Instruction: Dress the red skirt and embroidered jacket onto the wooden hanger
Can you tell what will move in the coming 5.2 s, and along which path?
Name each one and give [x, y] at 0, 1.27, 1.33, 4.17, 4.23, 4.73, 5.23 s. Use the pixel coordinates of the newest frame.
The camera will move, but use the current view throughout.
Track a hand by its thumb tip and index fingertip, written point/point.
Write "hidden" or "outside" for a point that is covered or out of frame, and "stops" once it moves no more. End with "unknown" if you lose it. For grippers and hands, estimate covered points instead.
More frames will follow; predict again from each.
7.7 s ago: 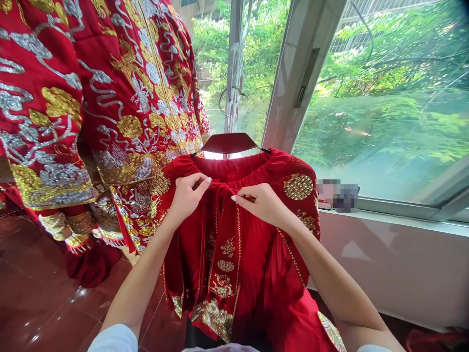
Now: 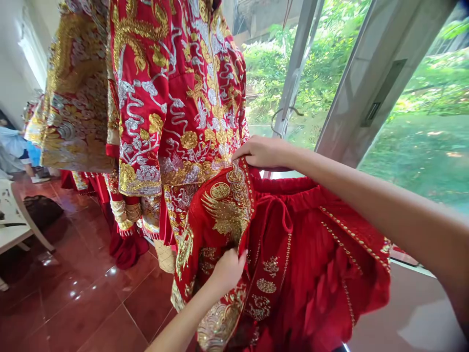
red jacket with gold phoenix embroidery: [218, 220] [226, 231] [225, 231] [223, 197] [224, 195] [218, 197] [216, 197]
left hand: [253, 255]/[251, 264] [266, 176]/[267, 171] [265, 177]/[268, 170] [321, 152]/[327, 147] [331, 154]/[342, 144] [333, 145]/[341, 143] [336, 151]/[335, 150]
right hand: [248, 160]/[230, 163] [300, 180]/[306, 179] [299, 182]/[303, 180] [357, 154]/[369, 159] [349, 153]/[373, 159] [335, 186]/[337, 183] [379, 162]/[390, 175]

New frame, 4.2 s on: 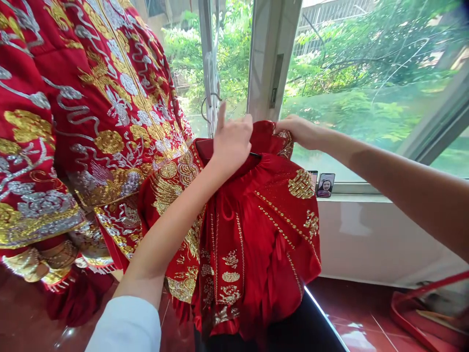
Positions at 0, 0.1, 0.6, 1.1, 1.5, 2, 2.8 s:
red jacket with gold phoenix embroidery: [174, 200] [174, 198] [169, 202] [169, 202] [177, 199] [211, 206] [225, 212]
left hand: [245, 136]/[248, 131] [252, 137]/[257, 127] [252, 129]/[257, 127] [255, 134]/[255, 133] [283, 163]/[290, 156] [258, 215]/[264, 214] [194, 135]/[186, 151]
right hand: [269, 134]/[276, 136] [263, 133]/[277, 136] [261, 162]/[263, 160] [283, 137]/[290, 145] [303, 141]/[309, 148] [277, 232]/[257, 205] [234, 138]/[243, 148]

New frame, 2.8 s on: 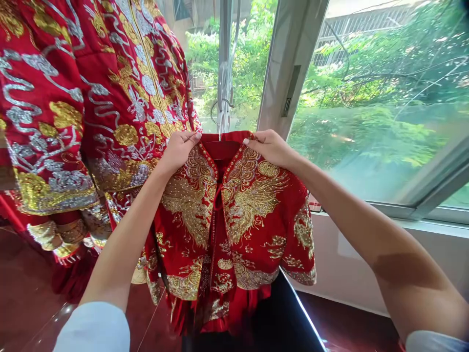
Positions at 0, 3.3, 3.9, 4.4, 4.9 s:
left hand: [201, 135]/[193, 150] [224, 268]/[222, 262] [188, 289]/[191, 296] [217, 297]/[216, 299] [225, 306]/[222, 306]
right hand: [238, 142]/[246, 152] [220, 266]/[223, 248] [255, 279]/[258, 273] [245, 296]/[244, 284] [234, 311]/[233, 295]

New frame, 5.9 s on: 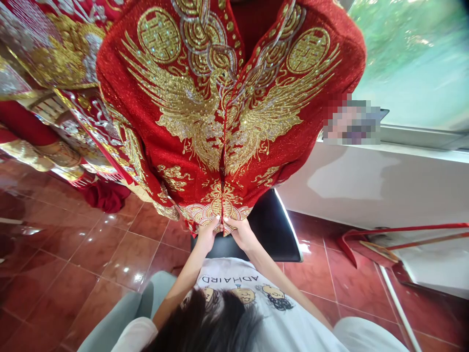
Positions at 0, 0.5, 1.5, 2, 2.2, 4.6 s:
right hand: [224, 219]/[226, 208] [224, 220]/[226, 210] [221, 224]/[227, 223] [221, 216]/[224, 222] [220, 215]/[224, 222] [222, 217]/[231, 213]

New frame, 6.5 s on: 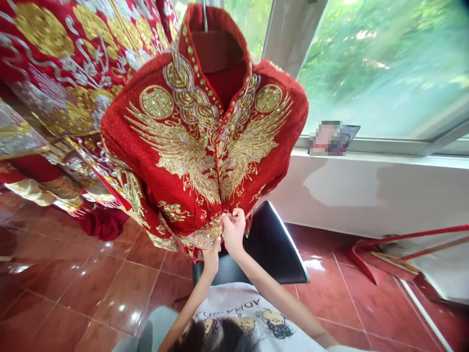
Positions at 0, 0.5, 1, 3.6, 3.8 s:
red jacket with gold phoenix embroidery: [218, 156] [210, 159] [213, 155] [207, 162] [211, 160]
left hand: [221, 236]/[217, 234] [213, 232]/[209, 230] [216, 234]/[212, 232] unknown
right hand: [224, 212]/[234, 213] [214, 195]/[226, 195] [219, 192]/[228, 191] [289, 106]/[309, 84] [295, 97]/[303, 76]

